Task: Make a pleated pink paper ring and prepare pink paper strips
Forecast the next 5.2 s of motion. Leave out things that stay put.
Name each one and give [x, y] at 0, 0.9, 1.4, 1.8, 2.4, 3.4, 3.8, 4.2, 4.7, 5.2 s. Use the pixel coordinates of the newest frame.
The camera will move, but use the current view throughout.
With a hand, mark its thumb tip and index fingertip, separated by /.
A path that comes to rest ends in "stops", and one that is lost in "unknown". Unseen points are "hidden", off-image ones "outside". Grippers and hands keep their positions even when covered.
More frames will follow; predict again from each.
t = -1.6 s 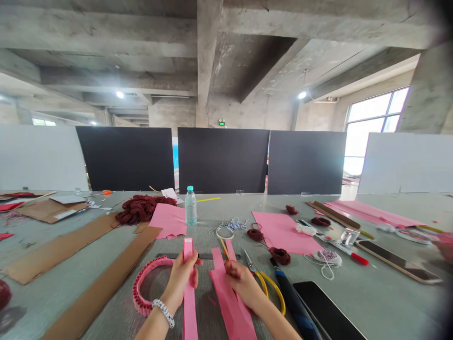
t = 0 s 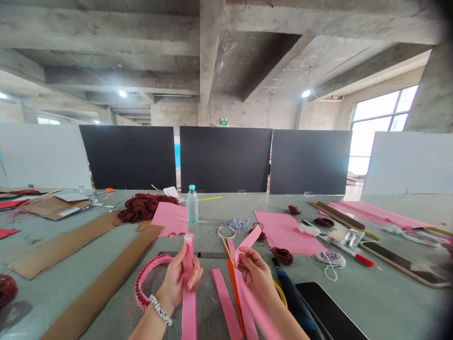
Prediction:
bunch of long pink paper strips: [189, 297] [192, 297] [199, 296] [200, 299] hidden [203, 294] [197, 288] [201, 296] [202, 298] [196, 291]
long pink paper strip: [243, 279] [231, 280] [243, 247] [222, 233] hidden hidden hidden hidden hidden hidden
long pink paper strip: [241, 297] [241, 297] [241, 297] [241, 297] [241, 297] [200, 276] [188, 270] [214, 257] hidden hidden
left hand: [187, 245]/[198, 269] [204, 257]/[208, 262] [196, 249]/[198, 261] [194, 247]/[203, 262] unknown
right hand: [241, 255]/[243, 250] [238, 260]/[237, 245] [254, 250]/[258, 242] [238, 242]/[232, 227] [224, 306]/[221, 333] [219, 276]/[213, 277] [203, 301]/[196, 289] [225, 263]/[223, 259] [203, 290]/[194, 280] [206, 309]/[201, 306]

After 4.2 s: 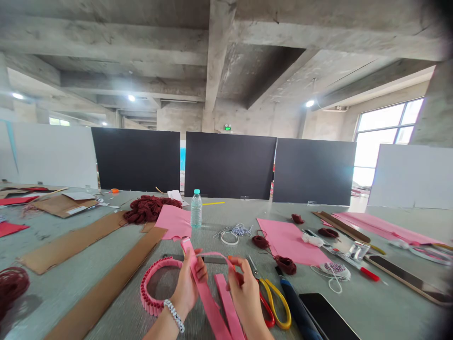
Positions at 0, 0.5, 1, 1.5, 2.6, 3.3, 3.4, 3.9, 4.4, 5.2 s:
bunch of long pink paper strips: [207, 298] [208, 300] [202, 293] [193, 275] [196, 272] [194, 271] [194, 272] [175, 308] [178, 311] [180, 313]
short pink paper strip: hidden hidden [204, 306] [204, 306] [204, 306] [204, 306] [204, 306] [204, 306] [221, 271] [230, 291]
short pink paper strip: [229, 307] [229, 307] [229, 307] [229, 307] [229, 307] [229, 307] [229, 307] [229, 307] [229, 307] [237, 316]
left hand: [193, 249]/[200, 254] [202, 255]/[204, 258] [183, 241]/[183, 246] [167, 242]/[164, 245] [171, 241]/[170, 247] [153, 239]/[142, 239] [153, 240]/[148, 242] [157, 241]/[150, 241] [163, 243]/[158, 240] [163, 243]/[155, 242]
right hand: [230, 267]/[228, 263] [209, 292]/[200, 282] [212, 311]/[206, 309] [233, 269]/[215, 279] [224, 286]/[221, 290] [231, 284]/[227, 280] [231, 284]/[223, 273] [215, 297]/[210, 307] [227, 277]/[220, 275] [235, 306]/[230, 296]

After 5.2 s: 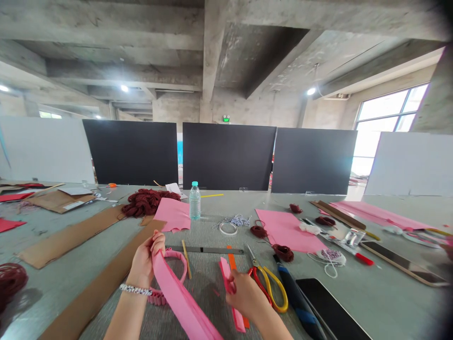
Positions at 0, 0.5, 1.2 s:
short pink paper strip: [228, 280] [236, 290] [229, 293]
right hand: [234, 294]/[229, 285] [236, 288]/[234, 286] [235, 284]/[233, 285]

